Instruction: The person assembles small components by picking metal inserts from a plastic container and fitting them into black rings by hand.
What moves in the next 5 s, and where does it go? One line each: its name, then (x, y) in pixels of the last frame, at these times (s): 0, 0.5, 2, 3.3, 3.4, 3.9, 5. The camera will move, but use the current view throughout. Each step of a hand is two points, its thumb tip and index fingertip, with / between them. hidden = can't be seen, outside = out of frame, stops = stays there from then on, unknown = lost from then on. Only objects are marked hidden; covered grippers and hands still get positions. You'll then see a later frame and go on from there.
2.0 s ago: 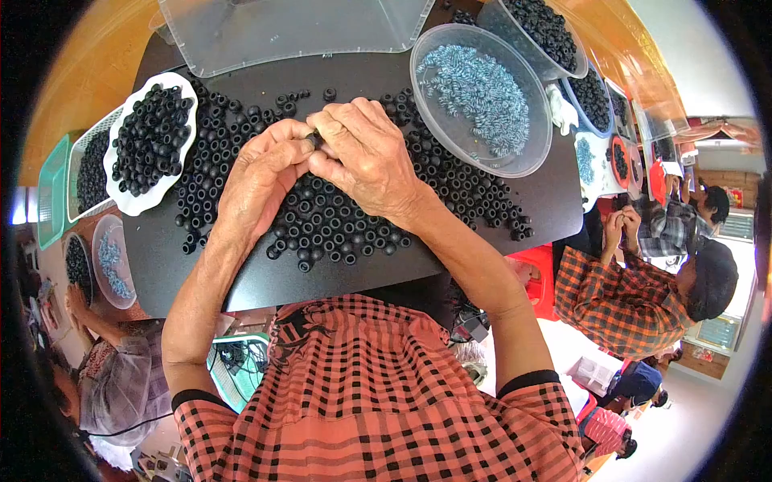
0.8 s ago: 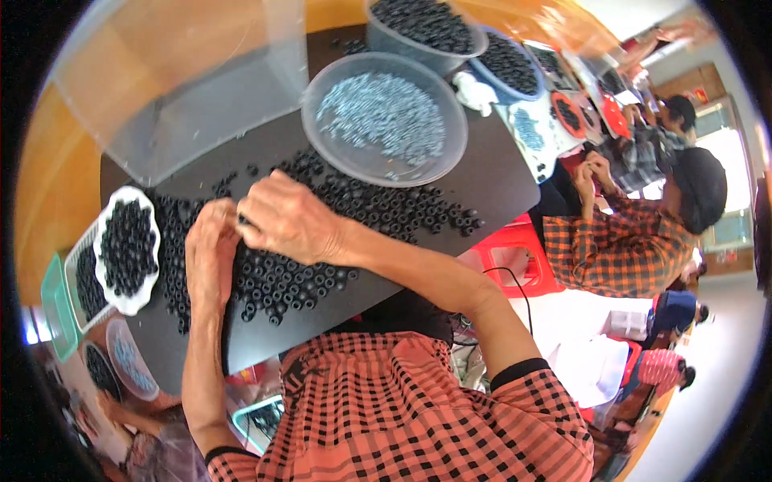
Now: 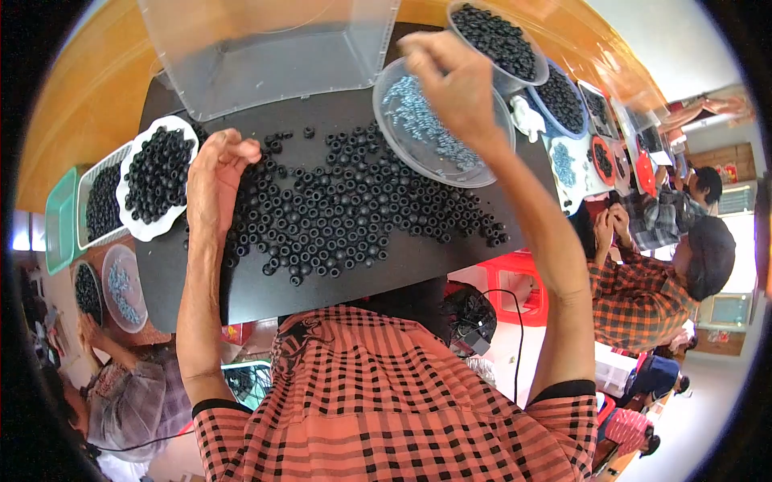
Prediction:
black plastic ring: hidden hidden (291, 147) (316, 168) (308, 169) stops
left hand: (218, 137)/(239, 134) (214, 137)/(233, 132) (279, 148)/(294, 142) (312, 172)/(318, 158) (304, 173)/(310, 159) (298, 172)/(306, 164) (298, 173)/(306, 164)
right hand: (411, 54)/(409, 48) (293, 134)/(288, 122) (328, 187)/(328, 173) (334, 174)/(333, 160) (331, 180)/(326, 164) (454, 150)/(444, 140) (455, 135)/(447, 128)

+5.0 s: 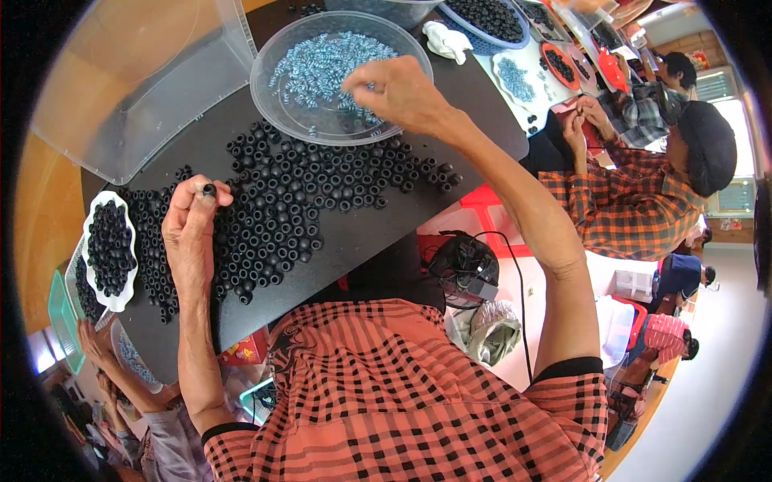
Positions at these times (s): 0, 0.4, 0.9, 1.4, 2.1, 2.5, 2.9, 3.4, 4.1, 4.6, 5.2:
black plastic ring: (209, 190) (211, 191) (214, 191) (216, 194) (222, 191) (220, 189) (150, 179) (132, 184) (140, 181) (192, 181) (194, 183)
left hand: (205, 198)/(210, 185) (207, 199)/(212, 184) (211, 200)/(217, 186) (214, 201)/(219, 188) (220, 199)/(227, 187) (217, 196)/(222, 185) (148, 187)/(153, 173) (130, 193)/(134, 177) (137, 190)/(142, 172) (187, 186)/(195, 175) (190, 189)/(199, 178)
right hand: (353, 88)/(343, 84) (350, 93)/(338, 90) (331, 118)/(322, 112) (325, 118)/(322, 117) (248, 154)/(238, 144) (226, 187)/(218, 184) (237, 143)/(230, 137) (218, 168)/(212, 164) (214, 194)/(205, 185) (189, 161)/(191, 161) (210, 181)/(206, 175)

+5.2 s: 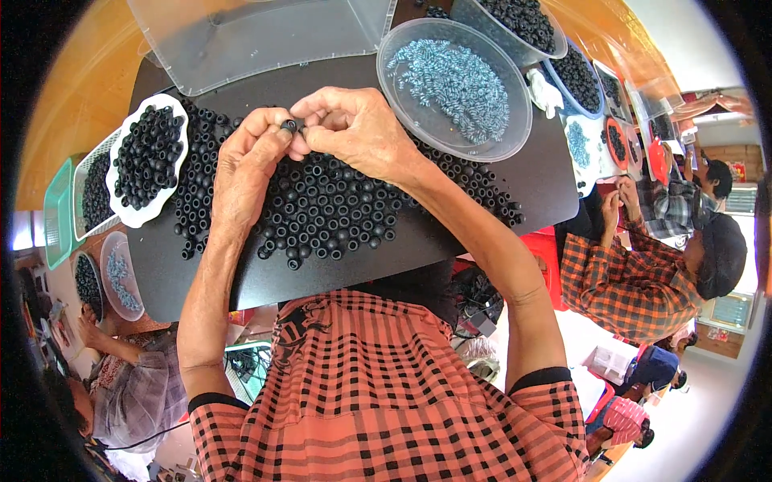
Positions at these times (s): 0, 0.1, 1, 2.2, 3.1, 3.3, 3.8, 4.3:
black plastic ring: (288, 125) (286, 126) (300, 132) (304, 133) (307, 136) (308, 137) (307, 139) (303, 152)
left hand: (283, 129)/(296, 123) (281, 131)/(295, 124) (298, 135)/(306, 132) (304, 145)/(303, 135) (299, 139)/(311, 135) (300, 139)/(312, 133) (292, 139)/(306, 139) (252, 119)/(274, 120)
right hand: (307, 131)/(302, 123) (305, 138)/(301, 127) (320, 128)/(312, 122) (320, 135)/(315, 125) (313, 149)/(307, 118) (314, 149)/(306, 121) (309, 153)/(308, 124) (304, 159)/(311, 138)

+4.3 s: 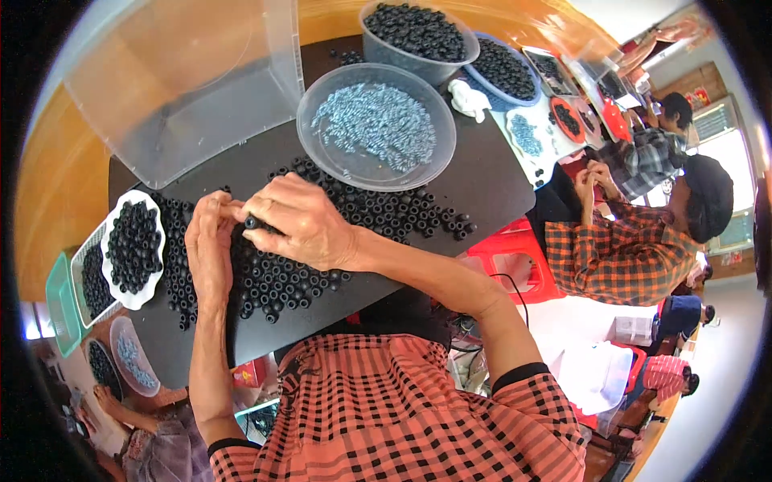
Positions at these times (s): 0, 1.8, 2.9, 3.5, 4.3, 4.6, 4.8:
black plastic ring: hidden (230, 196) (232, 197) (245, 209) (189, 183) (198, 190) (210, 189)
left hand: (209, 201)/(228, 197) (215, 197)/(230, 189) (232, 201)/(239, 197) (244, 213)/(246, 210) (188, 186)/(194, 176) (194, 192)/(201, 182) (207, 196)/(213, 186)
right hand: (255, 228)/(255, 209) (239, 201)/(227, 187) (244, 201)/(242, 195) (253, 217)/(259, 204) (269, 199)/(267, 189) (269, 199)/(265, 191) (278, 208)/(274, 201)

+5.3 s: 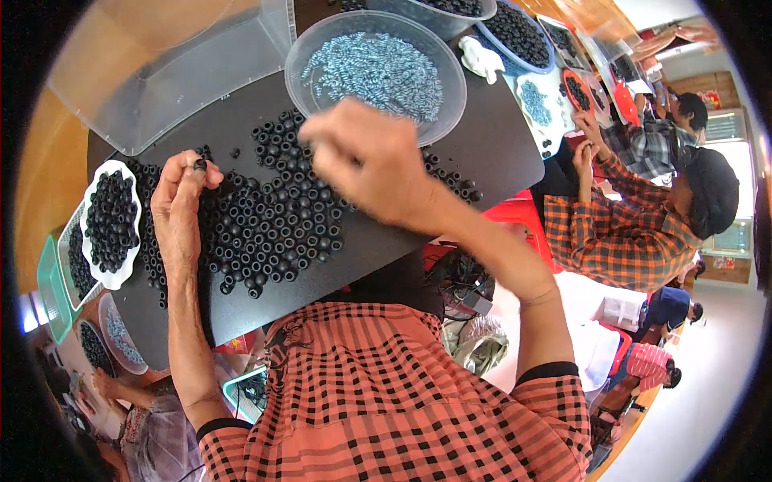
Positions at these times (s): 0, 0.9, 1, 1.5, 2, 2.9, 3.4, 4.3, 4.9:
black plastic ring: (199, 165) (202, 164) (205, 162) (215, 165) (226, 168) (229, 168) (231, 166) (153, 152) (216, 159)
right hand: (325, 142)/(311, 134) (366, 82)/(358, 78) (352, 78)/(342, 72) (315, 80)/(313, 73) (313, 84)/(308, 72) (239, 165)/(225, 158) (238, 158)/(231, 153) (241, 139)/(231, 132) (235, 148)/(227, 141)

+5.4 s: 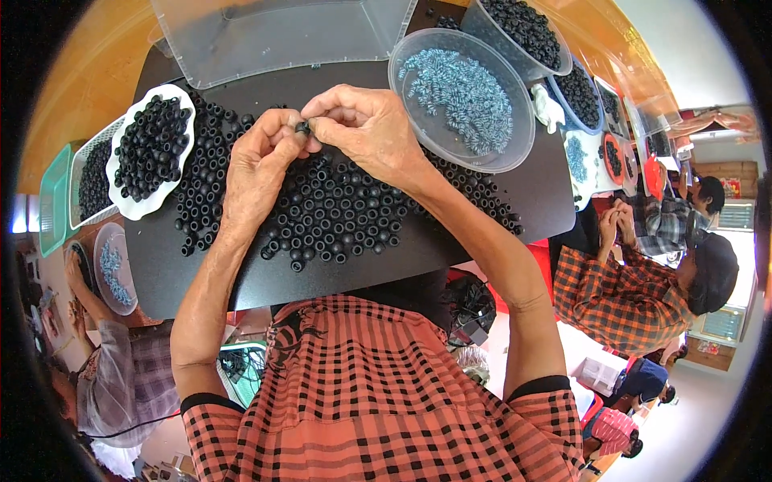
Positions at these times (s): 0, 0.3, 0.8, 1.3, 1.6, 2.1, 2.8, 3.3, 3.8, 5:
black plastic ring: (302, 128) (300, 128) (301, 127) (304, 128) (305, 128) (306, 131) (308, 129) (309, 129) (311, 132) (317, 142)
left hand: (301, 132)/(310, 125) (297, 131)/(306, 126) (299, 129)/(309, 125) (300, 135)/(310, 129) (300, 132)/(310, 128) (302, 135)/(313, 131) (303, 132)/(314, 128) (305, 134)/(315, 129) (300, 136)/(314, 128) (256, 109)/(277, 110)
right hand: (316, 123)/(307, 117) (314, 121)/(307, 115) (314, 127)/(306, 118) (314, 135)/(314, 121) (318, 130)/(318, 118) (317, 130)/(307, 123) (316, 133)/(309, 118) (318, 142)/(312, 115) (316, 146)/(309, 114) (314, 158)/(322, 131)

